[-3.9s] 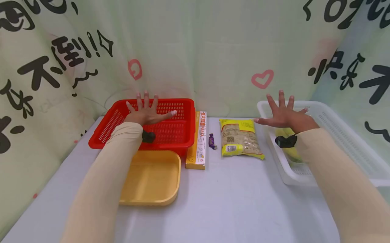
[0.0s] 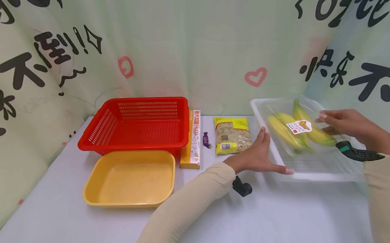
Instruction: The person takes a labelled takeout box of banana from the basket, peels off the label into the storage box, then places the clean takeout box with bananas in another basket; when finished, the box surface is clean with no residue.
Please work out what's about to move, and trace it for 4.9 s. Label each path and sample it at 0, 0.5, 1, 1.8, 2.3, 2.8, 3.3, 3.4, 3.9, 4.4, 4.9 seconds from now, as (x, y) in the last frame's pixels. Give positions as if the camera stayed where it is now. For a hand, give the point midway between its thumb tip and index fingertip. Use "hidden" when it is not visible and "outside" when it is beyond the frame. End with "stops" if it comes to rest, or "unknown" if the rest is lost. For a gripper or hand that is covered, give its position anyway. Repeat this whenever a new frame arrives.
clear plastic box of bananas: (298, 126) (299, 124) (297, 123) (276, 131) (262, 138) (246, 148) (235, 162) (235, 164) (230, 183) (229, 193) (228, 196)
white banana label sticker: (299, 127) (300, 124) (299, 123) (280, 137) (268, 143) (255, 154) (245, 169) (245, 173) (239, 190) (239, 203) (238, 204)
left hand: (282, 148) (274, 139) (254, 117) (243, 111) (235, 120) (222, 133) (212, 149) (212, 153) (205, 168) (203, 183) (203, 187)
right hand: (322, 114) (323, 111) (320, 105) (289, 108) (274, 112) (259, 122) (246, 135) (245, 137) (241, 150) (235, 162) (233, 165)

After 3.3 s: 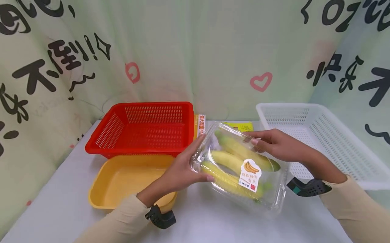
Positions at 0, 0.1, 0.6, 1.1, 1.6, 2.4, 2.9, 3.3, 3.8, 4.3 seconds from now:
clear plastic box of bananas: (240, 167) (240, 169) (235, 188) (234, 199) (233, 202) stops
white banana label sticker: (250, 175) (250, 178) (244, 196) (244, 210) stops
left hand: (216, 154) (216, 157) (209, 173) (207, 188) stops
right hand: (251, 139) (251, 142) (246, 155) (240, 167) (238, 170) (243, 179) (242, 188) (240, 194) (241, 196) (244, 196)

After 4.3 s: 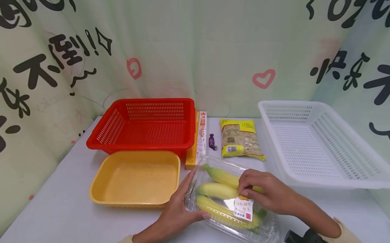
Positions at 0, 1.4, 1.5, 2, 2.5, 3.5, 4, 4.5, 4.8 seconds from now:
white banana label sticker: (244, 207) (247, 211) (247, 210) (250, 209) (252, 209) (253, 209) (268, 196) (258, 191) (254, 190)
right hand: (245, 194) (256, 196) (257, 196) (259, 194) (261, 193) (264, 194) (273, 188) (270, 182) (267, 181)

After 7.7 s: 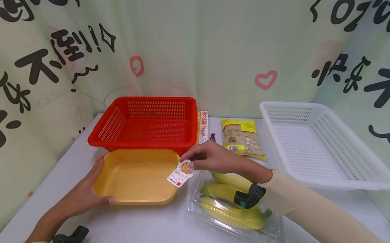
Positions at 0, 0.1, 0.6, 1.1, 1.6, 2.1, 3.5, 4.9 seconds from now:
white banana label sticker: (180, 173) (176, 173) (166, 171) (161, 177) (160, 179) (161, 180) (163, 179) (165, 178)
left hand: (118, 174) (119, 175) (119, 175) (119, 175) (119, 174) (119, 174) (119, 174) (147, 170)
right hand: (190, 163) (187, 163) (174, 160) (169, 168) (169, 172) (169, 170) (170, 168) (228, 161)

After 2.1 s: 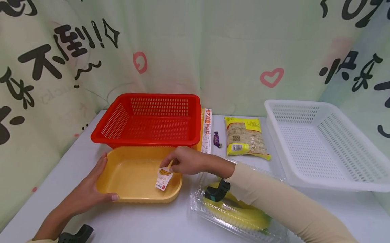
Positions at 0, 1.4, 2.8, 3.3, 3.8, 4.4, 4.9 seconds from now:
left hand: (122, 171) (122, 172) (150, 168) (175, 175) (201, 180) (210, 189) (212, 186)
right hand: (172, 169) (173, 166) (233, 161) (268, 172) (288, 191) (290, 202) (284, 197)

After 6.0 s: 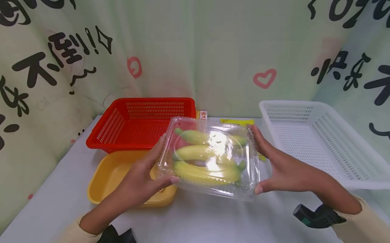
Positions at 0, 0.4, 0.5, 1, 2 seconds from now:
clear plastic box of bananas: (208, 157) (191, 139) (187, 137) (170, 120) hidden
left hand: (180, 155) (164, 140) (160, 137) (146, 125) unknown
right hand: (255, 156) (237, 138) (233, 134) (213, 119) unknown

